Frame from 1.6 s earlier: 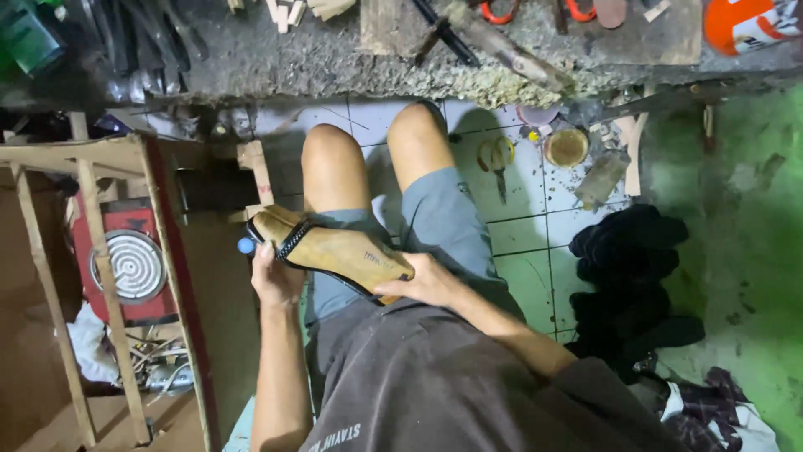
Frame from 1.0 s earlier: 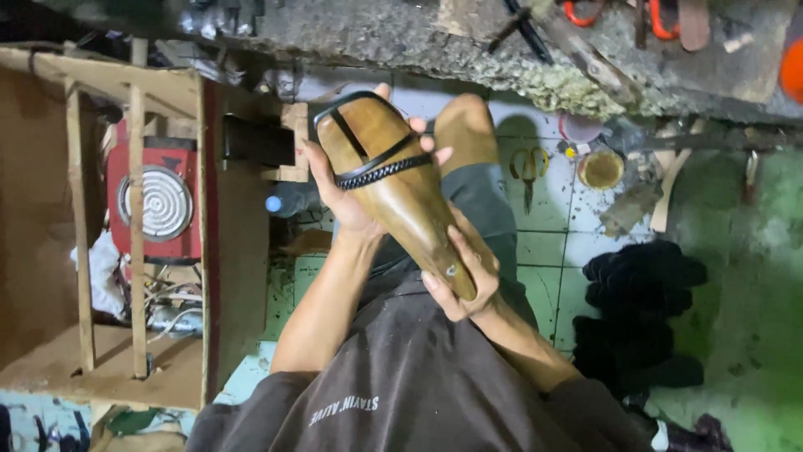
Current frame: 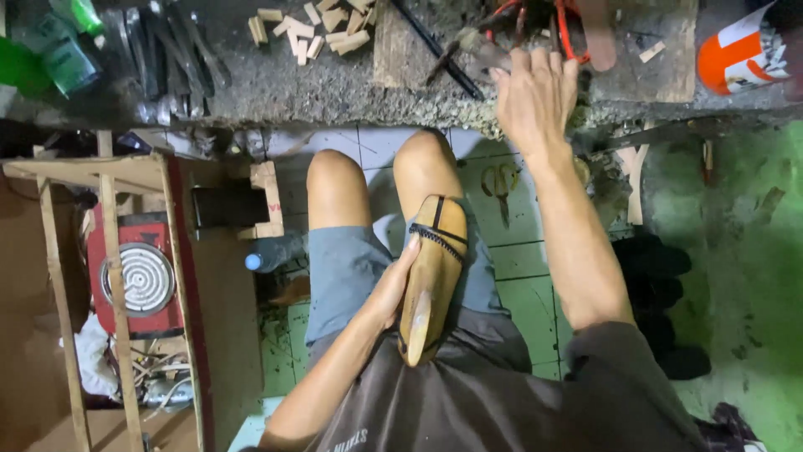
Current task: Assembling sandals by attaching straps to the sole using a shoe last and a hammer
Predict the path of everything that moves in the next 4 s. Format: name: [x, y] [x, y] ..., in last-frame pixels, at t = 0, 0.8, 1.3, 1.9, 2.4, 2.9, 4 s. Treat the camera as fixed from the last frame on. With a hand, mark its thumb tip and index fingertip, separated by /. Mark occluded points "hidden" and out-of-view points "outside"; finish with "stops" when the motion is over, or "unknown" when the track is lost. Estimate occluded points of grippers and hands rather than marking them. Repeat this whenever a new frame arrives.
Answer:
thin black strap: hidden hidden [379, 116] [372, 184] [418, 227] [438, 290] [564, 245]
thin black strap: hidden hidden [475, 155] [527, 58] [527, 80] stops
left hand: [418, 238]/[443, 243] [411, 100]/[408, 93] [372, 86]/[375, 95] [375, 184]/[364, 171] [383, 199]/[384, 192] [413, 297]/[416, 301] [457, 284]/[451, 248]
right hand: [500, 68]/[516, 59] [426, 116]/[426, 118] [516, 194]/[507, 207] [523, 107]/[546, 65] [456, 253]/[452, 266] [465, 305]/[463, 312] [627, 212]/[648, 185]

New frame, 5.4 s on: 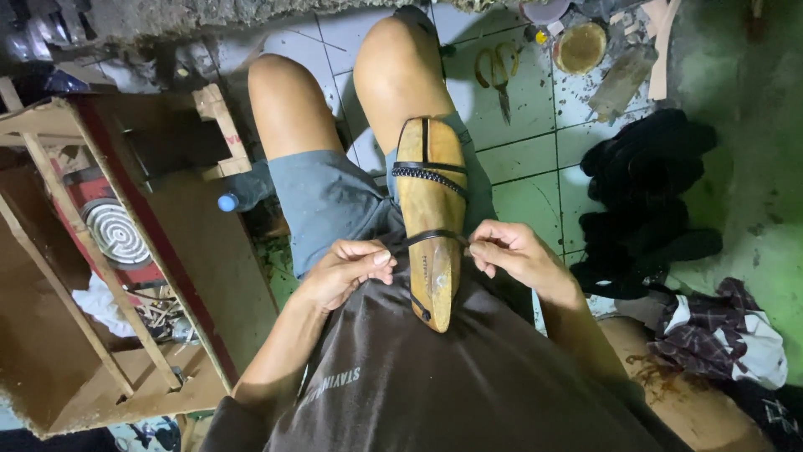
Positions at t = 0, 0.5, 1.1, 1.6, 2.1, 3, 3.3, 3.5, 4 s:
wooden shoe last with sandal: [430, 220] [427, 219] [425, 224] [394, 157] [359, 119] [357, 102] [358, 97] [355, 105] [341, 124]
thin black strap: [433, 234] [430, 233] [426, 236] [376, 167] [335, 130] [331, 112] [329, 111] [328, 119] [349, 118]
left hand: [386, 256]/[392, 261] [399, 253]/[410, 254] [407, 263]/[420, 259] [330, 196]/[327, 170] [333, 176]/[321, 143] [330, 164]/[327, 131] [346, 151]/[313, 114] [358, 174]/[318, 139] [349, 161]/[329, 106]
right hand: [472, 244]/[472, 258] [453, 248]/[448, 253] [449, 261]/[431, 249] [399, 201]/[401, 199] [355, 167]/[354, 163] [358, 148]/[366, 150] [359, 149]/[367, 140] [349, 155]/[379, 148] [367, 165]/[373, 169]

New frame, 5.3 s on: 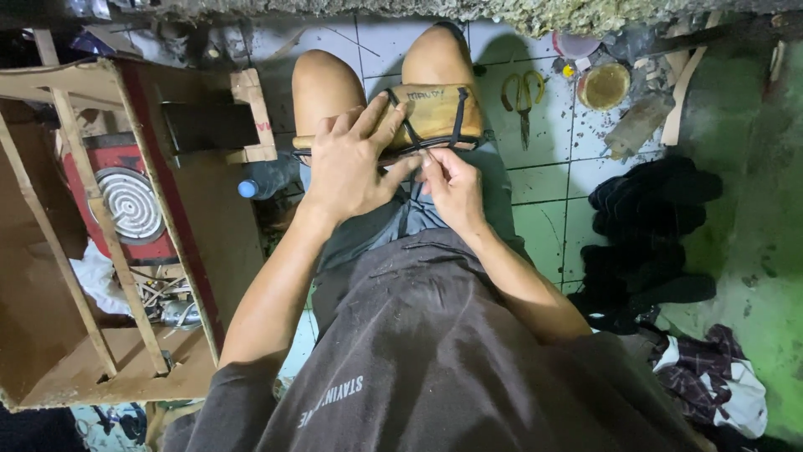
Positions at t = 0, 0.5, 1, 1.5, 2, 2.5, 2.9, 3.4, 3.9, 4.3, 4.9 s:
wooden shoe last with sandal: [401, 121] [391, 119] [379, 119] [386, 119] [384, 118] [387, 120] [385, 141] [346, 182] [359, 174] [420, 222] [443, 215]
thin black strap: [406, 123] [405, 121] [403, 105] [409, 103] [402, 101] [399, 107] [387, 143] [355, 170] [381, 196] [424, 236] [444, 215]
wooden-handled hammer: hidden hidden hidden [490, 156] [445, 173] [503, 63] [536, 31] outside stops
left hand: [415, 159]/[404, 106] [403, 107]/[379, 82] [394, 83]/[372, 101] [379, 81]/[368, 107] [373, 83]/[366, 106] [414, 139]/[376, 101] [406, 163]/[370, 113] [222, 163]/[214, 120] [263, 133]/[344, 90] [377, 146]/[440, 150] [410, 199]/[475, 234]
right hand: [424, 157]/[418, 164] outside/[534, 21] unknown

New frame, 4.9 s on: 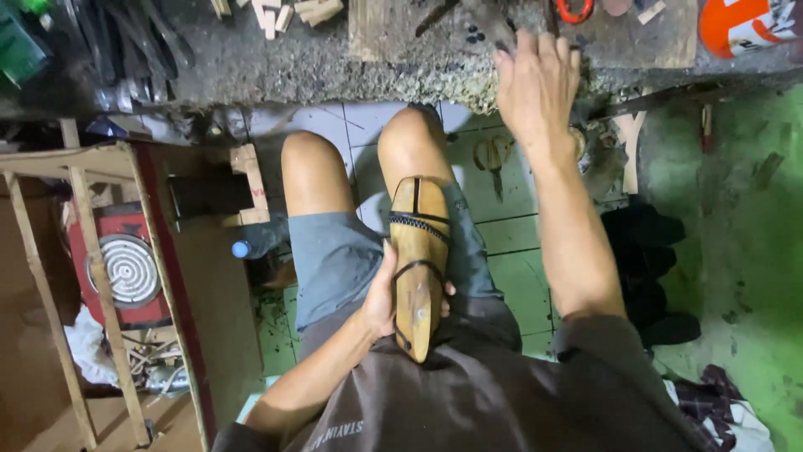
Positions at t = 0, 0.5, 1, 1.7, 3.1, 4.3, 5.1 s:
wooden shoe last with sandal: [418, 264] [421, 252] [423, 259] [423, 259] [423, 259] [343, 300] [341, 312]
thin black strap: [419, 264] [425, 260] [420, 264] [420, 264] [420, 264] [345, 322] [342, 339]
thin black strap: hidden [507, 11] [393, 206] [419, 227] [433, 241] [336, 285] [333, 308]
left hand: [386, 249]/[448, 279] [406, 263]/[405, 231] [385, 203]/[389, 186] [394, 211]/[396, 213] [411, 239]/[402, 236] [311, 282]/[319, 259] [333, 283]/[345, 254]
right hand: [497, 53]/[522, 37] [503, 21]/[519, 7] [442, 221]/[437, 227] [466, 253]/[468, 267] [470, 253]/[462, 255] [373, 277]/[374, 271] [366, 292]/[365, 292]

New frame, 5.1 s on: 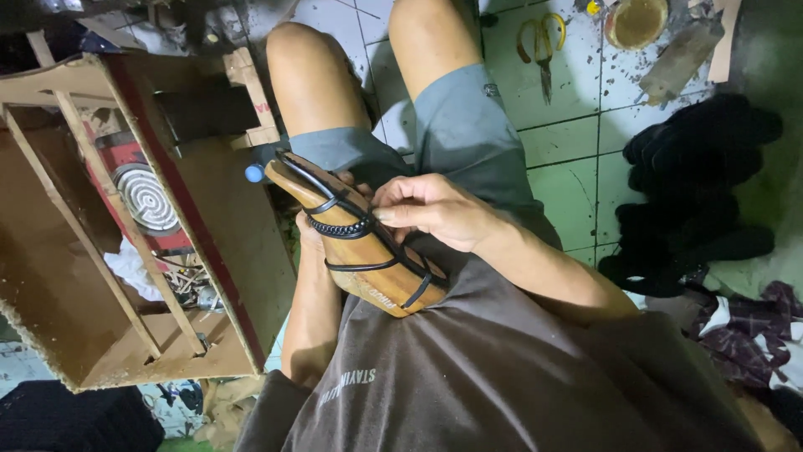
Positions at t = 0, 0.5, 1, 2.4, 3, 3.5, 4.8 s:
wooden shoe last with sandal: [358, 239] [355, 244] [364, 234] [360, 102] [363, 115] [356, 103] [362, 65]
thin black strap: [361, 266] [361, 277] [386, 274] [388, 88] [383, 104] [354, 94] hidden
thin black strap: [346, 235] [350, 249] [369, 241] [347, 106] [368, 133] [348, 105] [377, 84]
left hand: [344, 207]/[357, 173] [326, 224]/[344, 182] [335, 245]/[311, 224] [355, 149]/[326, 143] [333, 148]/[314, 146] [282, 147]/[277, 150] [364, 110]/[365, 54]
right hand: [381, 217]/[381, 216] [382, 231]/[377, 223] [404, 211]/[392, 196] [357, 179]/[360, 192] [402, 189]/[413, 204] [377, 126]/[386, 134] [392, 109]/[395, 124]

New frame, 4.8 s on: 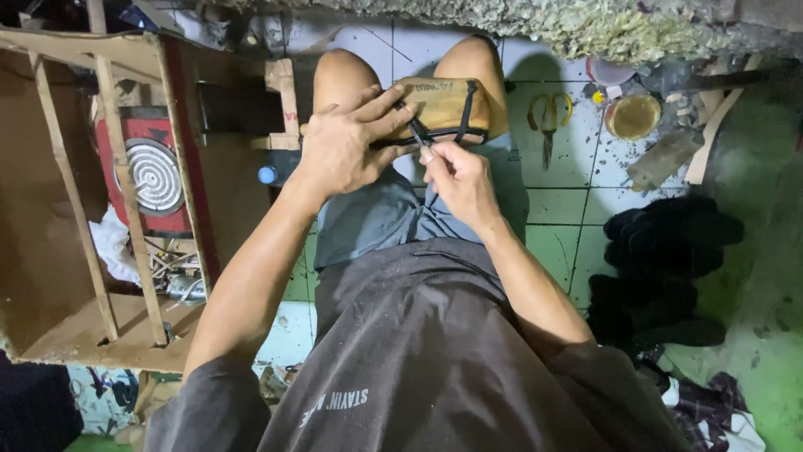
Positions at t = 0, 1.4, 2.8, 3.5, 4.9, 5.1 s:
wooden shoe last with sandal: [408, 113] [398, 138] [396, 130] [412, 143] [337, 207] [342, 218]
thin black strap: [418, 132] [407, 116] [410, 111] hidden [309, 192] [313, 198]
wooden-handled hammer: hidden hidden [456, 189] outside [597, 26] [597, 26]
left hand: [401, 151]/[415, 105] [409, 130]/[406, 106] [402, 164]/[407, 94] [395, 185]/[403, 103] [274, 169]/[348, 149] [279, 175]/[352, 160]

